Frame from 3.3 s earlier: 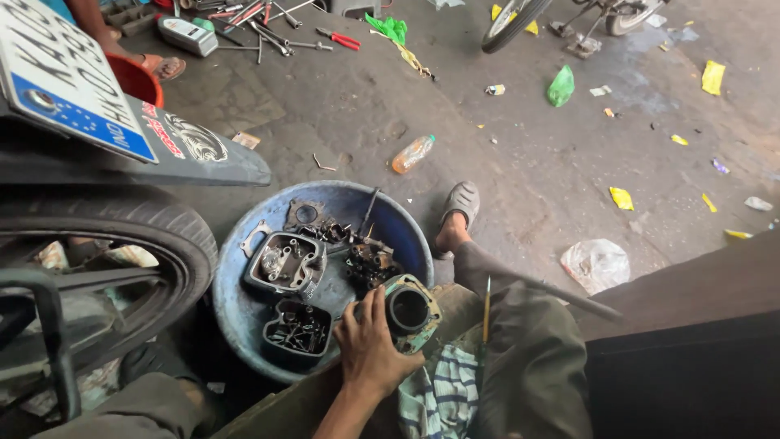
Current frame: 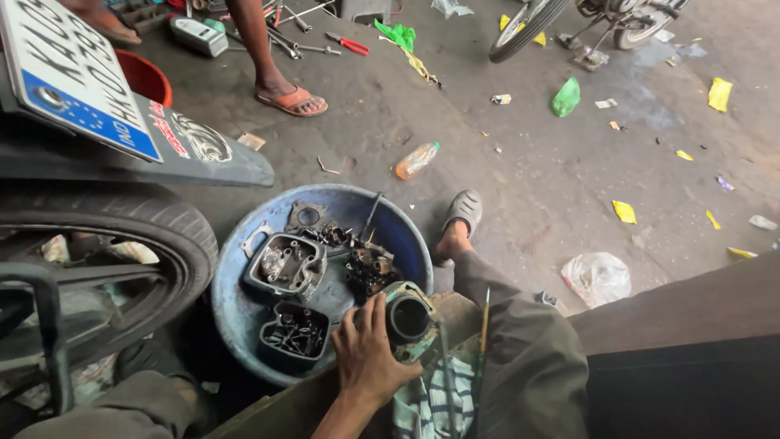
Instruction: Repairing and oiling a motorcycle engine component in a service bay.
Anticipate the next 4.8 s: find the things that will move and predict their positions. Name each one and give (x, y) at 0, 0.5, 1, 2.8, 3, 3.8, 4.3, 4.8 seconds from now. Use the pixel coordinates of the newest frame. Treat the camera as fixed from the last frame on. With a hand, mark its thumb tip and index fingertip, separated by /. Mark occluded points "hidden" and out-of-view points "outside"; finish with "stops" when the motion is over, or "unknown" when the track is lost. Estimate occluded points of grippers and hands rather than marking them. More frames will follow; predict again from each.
engine cylinder block with green gasket: (409, 320) (417, 322) (386, 347) hidden hidden hidden (376, 371) (379, 384)
metal T-handle socket wrench: hidden hidden (457, 315) hidden hidden hidden (419, 371) (419, 371)
plastic oil bottle with green cap: (416, 161) (416, 161) (416, 161) (416, 161) (416, 161) (471, 114) (498, 387) outside
left hand: (418, 370)/(378, 292) (430, 370)/(385, 294) (405, 406)/(344, 330) unknown

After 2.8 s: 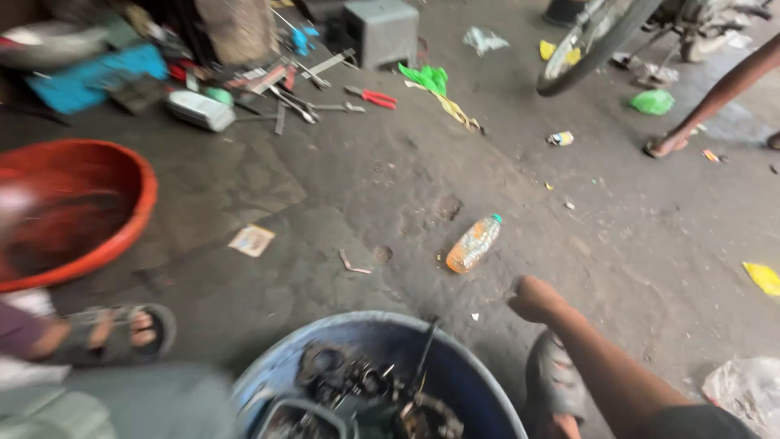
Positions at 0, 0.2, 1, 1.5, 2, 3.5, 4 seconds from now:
plastic oil bottle with green cap: (473, 244) (473, 244) (499, 255) hidden hidden hidden hidden
right hand: (512, 301)/(517, 292) (500, 279)/(507, 235) (487, 253)/(499, 260) outside outside outside outside

